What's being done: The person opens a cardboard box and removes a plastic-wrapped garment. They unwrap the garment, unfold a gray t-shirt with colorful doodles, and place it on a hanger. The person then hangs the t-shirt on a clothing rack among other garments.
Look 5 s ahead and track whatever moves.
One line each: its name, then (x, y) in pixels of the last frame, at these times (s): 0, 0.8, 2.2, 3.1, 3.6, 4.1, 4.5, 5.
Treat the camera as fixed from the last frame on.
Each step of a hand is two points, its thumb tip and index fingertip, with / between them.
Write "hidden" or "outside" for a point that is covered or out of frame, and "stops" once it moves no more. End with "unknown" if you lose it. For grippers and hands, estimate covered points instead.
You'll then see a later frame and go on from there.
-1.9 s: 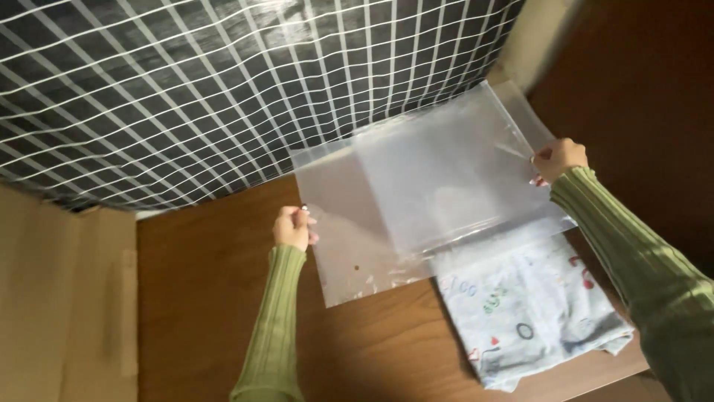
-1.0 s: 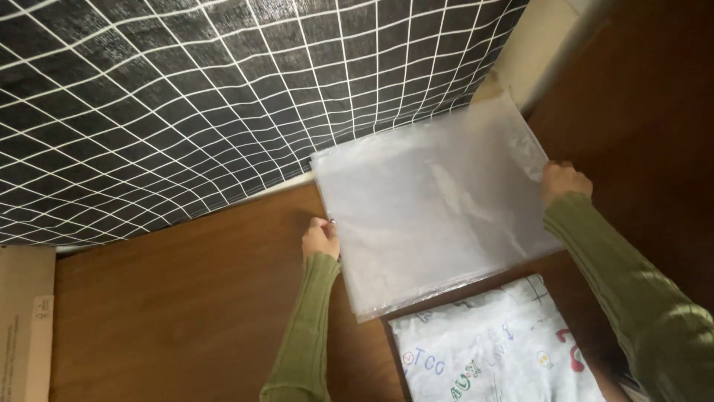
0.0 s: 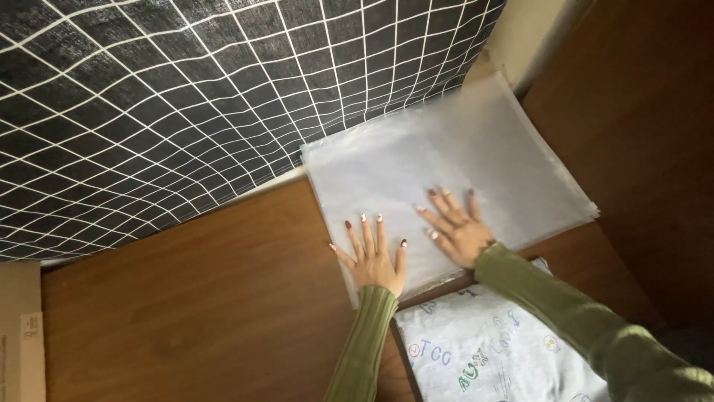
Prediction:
left hand: (404, 247)/(379, 218) (402, 248)/(376, 219) (363, 190)/(346, 162) (364, 173)/(343, 151) (349, 169)/(330, 147) (386, 223)/(376, 198) (388, 225)/(376, 198) (390, 233)/(378, 204)
right hand: (425, 235)/(414, 209) (516, 189)/(522, 167) (355, 169)/(342, 148) (442, 131)/(435, 109) (473, 116)/(476, 91) (402, 205)/(396, 176) (495, 174)/(498, 151) (517, 180)/(519, 154)

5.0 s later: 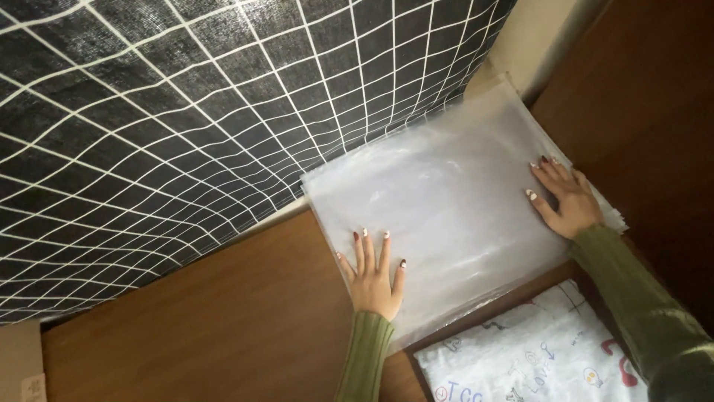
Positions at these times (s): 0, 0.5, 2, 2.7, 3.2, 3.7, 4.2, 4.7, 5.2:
gray t-shirt with colorful doodles: (530, 357) (530, 357) outside outside outside outside outside outside outside
left hand: (401, 264)/(386, 233) (382, 292)/(363, 265) outside outside outside outside outside outside outside
right hand: (533, 196)/(533, 167) (531, 197)/(541, 160) outside/(450, 391) outside/(306, 385) outside outside/(369, 386) outside (312, 305)/(306, 280) (322, 365)/(333, 347)

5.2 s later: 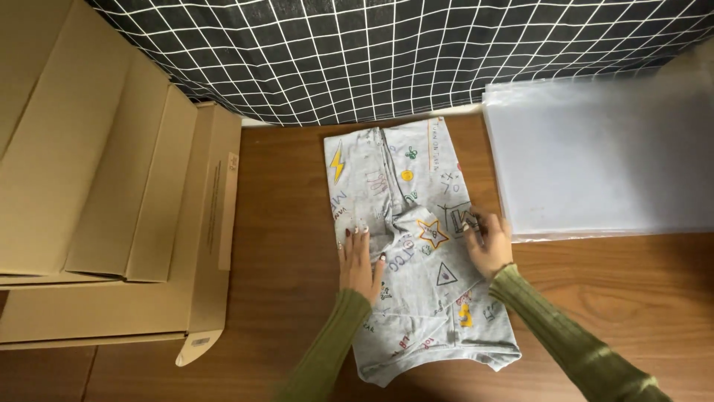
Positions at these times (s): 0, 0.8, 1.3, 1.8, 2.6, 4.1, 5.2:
gray t-shirt with colorful doodles: (415, 251) (451, 259) (499, 266) (522, 270) (471, 262) (464, 258) (468, 246)
left hand: (381, 259)/(367, 231) (427, 266)/(411, 237) (474, 277)/(457, 246) (478, 260)/(473, 255) (299, 230)/(289, 225) (382, 231)/(371, 208) (395, 197)/(382, 196)
right hand: (462, 229)/(473, 221) (501, 228)/(503, 195) (559, 241)/(561, 209) (585, 253)/(599, 214) (450, 254)/(442, 245) (385, 223)/(374, 191) (456, 151)/(447, 143)

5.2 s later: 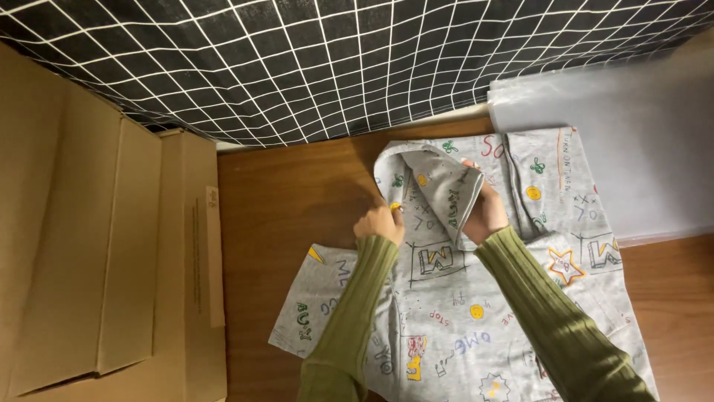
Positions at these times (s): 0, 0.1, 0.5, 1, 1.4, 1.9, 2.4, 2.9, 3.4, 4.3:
gray t-shirt with colorful doodles: (491, 274) (492, 274) (487, 274) (487, 274) (487, 274) (487, 274) (482, 283) (544, 299) (526, 277) (534, 256)
left hand: (401, 216)/(387, 214) (392, 212)/(384, 215) (352, 213)/(350, 207) (357, 289)/(349, 260) (359, 291)/(348, 258) (425, 269)/(420, 235) (437, 267)/(439, 244) (526, 239)/(527, 223) (521, 218)/(504, 197) (592, 208)/(602, 184)
right hand: (470, 168)/(458, 157) (468, 171)/(457, 162) (400, 194)/(389, 188) (382, 183)/(372, 153) (417, 173)/(407, 150) (571, 266)/(591, 251) (566, 277)/(576, 264) outside (637, 213)/(613, 208) (674, 132)/(652, 147)

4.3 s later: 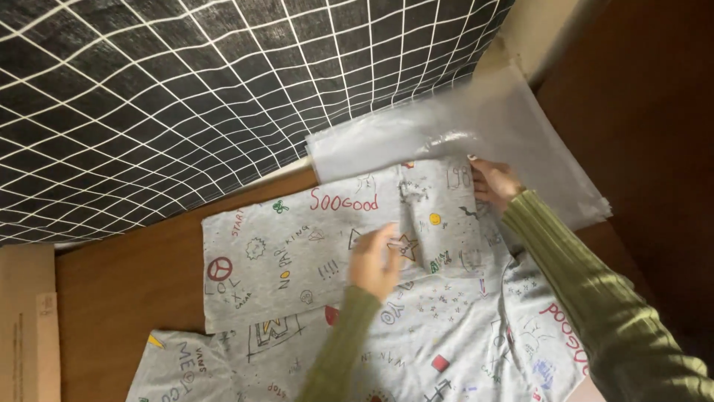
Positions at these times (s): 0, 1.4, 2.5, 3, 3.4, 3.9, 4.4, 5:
left hand: (394, 249)/(396, 225) (266, 262)/(231, 253) (266, 378)/(230, 362) (264, 384)/(227, 366) (263, 394)/(227, 374) outside outside (205, 387)/(176, 361)
right hand: (467, 156)/(467, 167) (515, 195)/(515, 194) (539, 287)/(556, 258) (525, 271)/(539, 243) (528, 276)/(542, 244) outside/(356, 390) (486, 388)/(486, 347) (499, 305)/(506, 268)

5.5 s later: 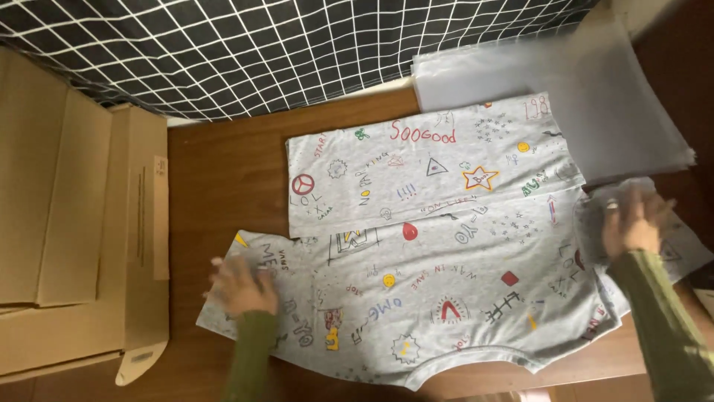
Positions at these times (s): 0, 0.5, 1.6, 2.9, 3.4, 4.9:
gray t-shirt with colorful doodles: (437, 237) (438, 238) (434, 235) (438, 229) (427, 186) (427, 186)
left hand: (261, 272)/(239, 256) (384, 297)/(372, 263) (385, 302)/(376, 265) (307, 140)/(305, 153) (355, 128)/(343, 100) (348, 166)/(338, 138)
right hand: (616, 214)/(636, 180) (545, 257)/(557, 221) (547, 262)/(558, 223) (577, 102)/(575, 113) (480, 94)/(478, 74) (512, 115)/(512, 96)

